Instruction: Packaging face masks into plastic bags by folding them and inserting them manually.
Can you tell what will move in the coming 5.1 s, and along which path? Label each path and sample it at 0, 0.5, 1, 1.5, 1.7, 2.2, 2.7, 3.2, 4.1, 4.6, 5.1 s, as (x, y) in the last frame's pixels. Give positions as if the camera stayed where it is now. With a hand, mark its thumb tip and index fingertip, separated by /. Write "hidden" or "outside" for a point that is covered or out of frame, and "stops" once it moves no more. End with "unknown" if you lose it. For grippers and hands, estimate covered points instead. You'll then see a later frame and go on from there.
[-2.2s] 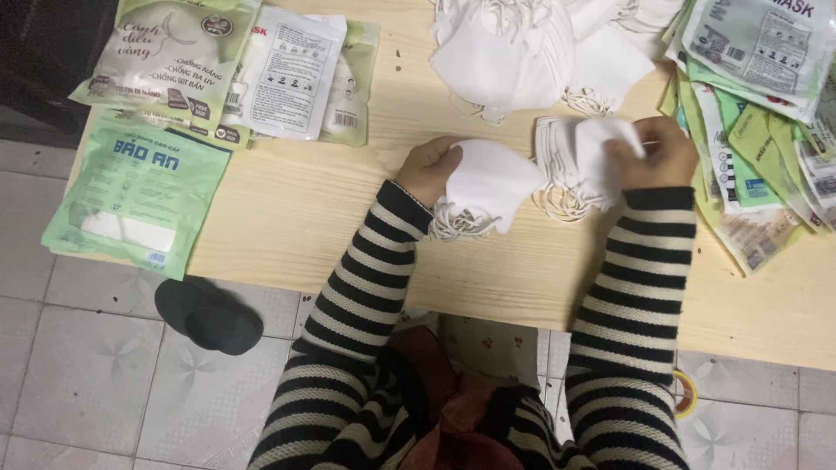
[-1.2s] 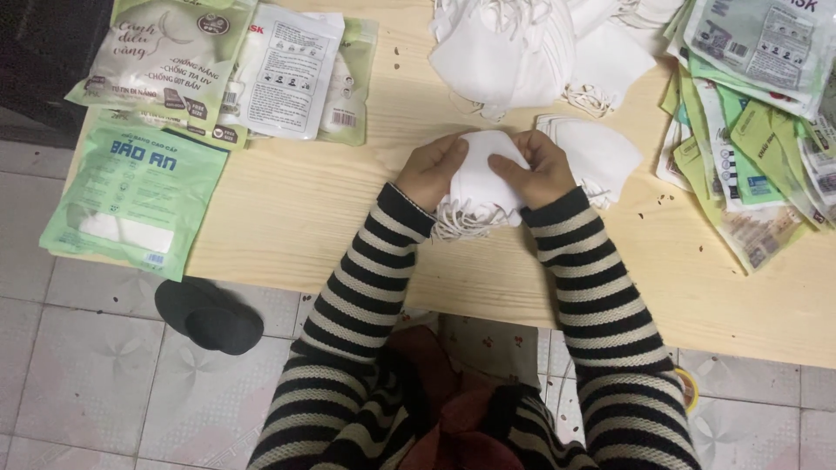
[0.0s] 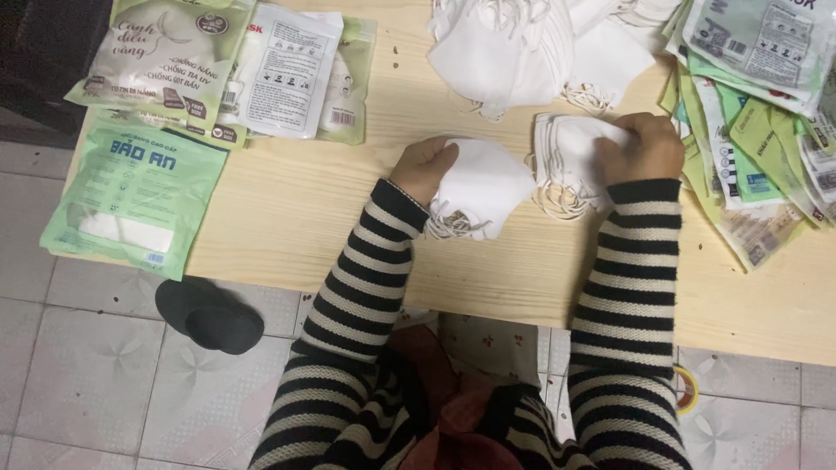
white folded face mask: (588, 154) (609, 167) (500, 171) (494, 165) (541, 143) (492, 179) (501, 169) (488, 185) (487, 180) (478, 182) hidden
white folded face mask: hidden hidden (589, 148) (589, 148) (589, 148) (589, 148) (589, 148) (589, 148) (589, 148) (555, 151) (487, 181)
left hand: (460, 142)/(468, 147) (455, 148)/(468, 160) (454, 139)/(467, 146) (453, 138)/(465, 139) (454, 135)/(464, 134) (452, 130)/(460, 131) (449, 139)/(460, 140) (462, 135)/(477, 140) (458, 152)/(462, 126) (460, 145)/(472, 145) (466, 145)/(471, 142)
right hand: (602, 139)/(617, 127) (643, 142)/(659, 132) (526, 143)/(543, 141) (515, 135)/(526, 128) (588, 125)/(598, 118) (514, 150)/(525, 144) (532, 137)/(544, 132) (498, 160)/(508, 151) (576, 155)/(609, 122) (585, 135)/(599, 128) (538, 143)/(539, 136)

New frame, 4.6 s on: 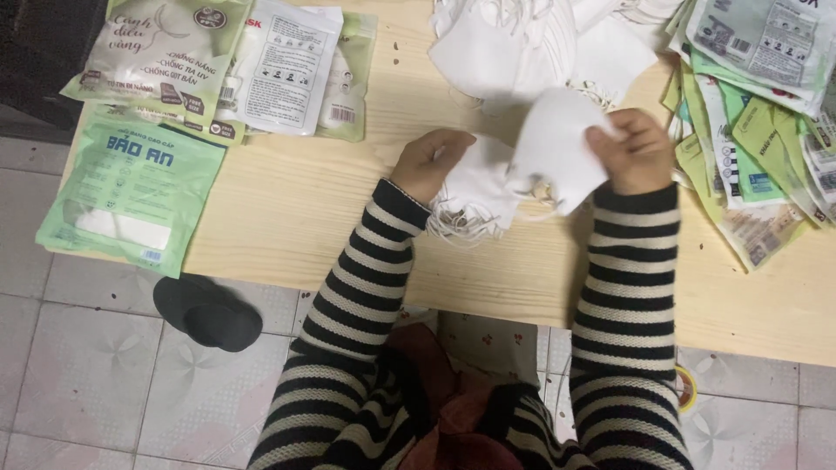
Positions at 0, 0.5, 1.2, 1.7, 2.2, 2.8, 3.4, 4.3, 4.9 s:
white folded face mask: (559, 146) (490, 176) (478, 152) hidden hidden hidden hidden hidden hidden
white folded face mask: hidden hidden (596, 129) (508, 173) (499, 167) (489, 180) (487, 180) hidden hidden
white folded face mask: hidden hidden hidden (582, 142) (582, 142) (582, 142) (599, 129) (491, 170) (490, 176)
left hand: (462, 140)/(474, 140) (468, 140)/(472, 137) (434, 125)/(450, 114) (460, 127)/(472, 116) (456, 131)/(469, 121) (462, 140)/(469, 148) (457, 142)/(473, 150) (453, 128)/(464, 122) (447, 138)/(460, 125)
right hand: (588, 131)/(603, 124) (540, 139)/(542, 132) (610, 122)/(627, 125) (519, 164)/(536, 146) (551, 128)/(559, 116) (568, 155)/(617, 109) (620, 123)/(638, 111) (494, 161)/(507, 139) (577, 149)/(612, 122)

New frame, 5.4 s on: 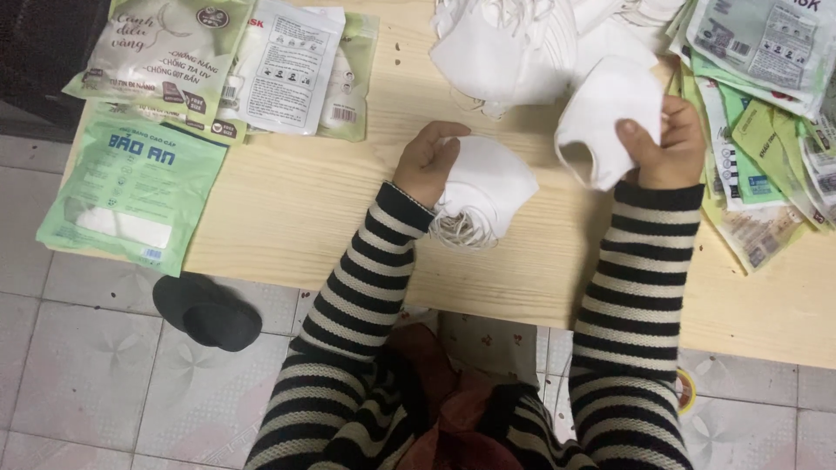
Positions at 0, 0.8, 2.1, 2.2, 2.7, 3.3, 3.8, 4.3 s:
stack of white face masks: (482, 187) (478, 177) (474, 167) (469, 163) (478, 177) (478, 173) (480, 174) (473, 171)
white folded face mask: (607, 120) (483, 165) hidden hidden hidden hidden hidden hidden
white folded face mask: hidden hidden (588, 137) (591, 130) (494, 170) (485, 166) (486, 167) (478, 165)
white folded face mask: hidden hidden hidden hidden (596, 132) (596, 132) (596, 132) (579, 139)
left hand: (453, 142)/(467, 136) (452, 140)/(442, 97) (443, 128)/(449, 113) (437, 128)/(442, 114) (451, 129)/(464, 116) stops
right hand: (620, 123)/(647, 107) (544, 127)/(552, 116) (598, 125)/(605, 115) (607, 120)/(630, 109) (498, 166)/(516, 141) (531, 136)/(547, 119) (580, 141)/(625, 106) (601, 118)/(621, 120)

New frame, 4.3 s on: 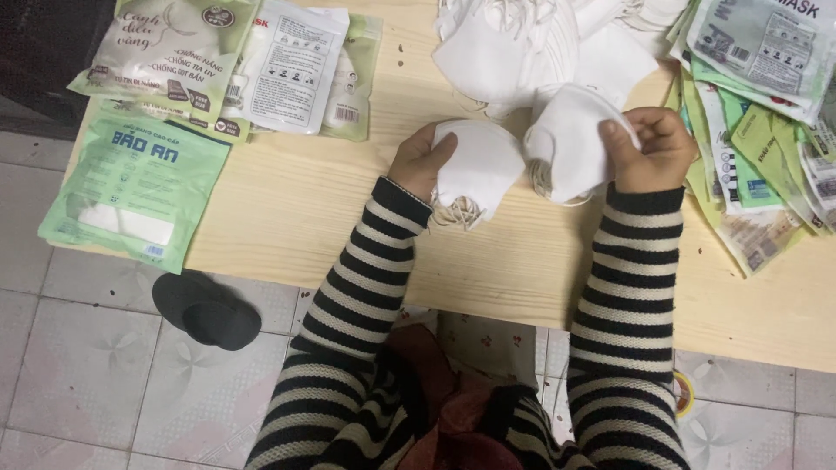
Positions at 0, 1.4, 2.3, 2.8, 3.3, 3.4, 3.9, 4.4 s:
white folded face mask: (580, 141) (494, 173) (476, 170) hidden hidden hidden hidden hidden
white folded face mask: hidden (579, 136) (556, 149) (492, 172) (494, 170) (494, 171) (488, 167) hidden
white folded face mask: hidden hidden hidden (585, 136) (585, 136) (585, 136) (582, 129) (491, 177)
right hand: (602, 121)/(622, 123) (578, 143)/(620, 104) (587, 121)/(603, 115) (509, 147)/(518, 144) (577, 139)/(618, 108) (576, 141)/(619, 109) (624, 107)/(641, 114) (501, 154)/(511, 146)

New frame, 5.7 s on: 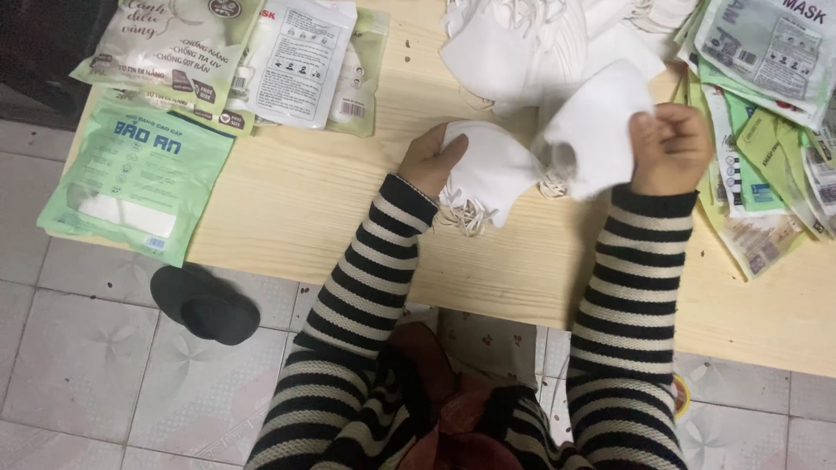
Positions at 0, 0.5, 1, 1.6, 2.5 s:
white folded face mask: (598, 128) (501, 175) (500, 168) (499, 168) hidden
white folded face mask: hidden (589, 133) (589, 133) (590, 141) (504, 165)
left hand: (463, 136)/(476, 131) (466, 131)/(478, 126) (471, 137)/(476, 120) (467, 140)/(483, 113) (470, 128)/(482, 125)
right hand: (637, 111)/(651, 116) (520, 153)/(532, 145) (591, 123)/(601, 114) (586, 145)/(623, 121) (509, 152)/(530, 129)

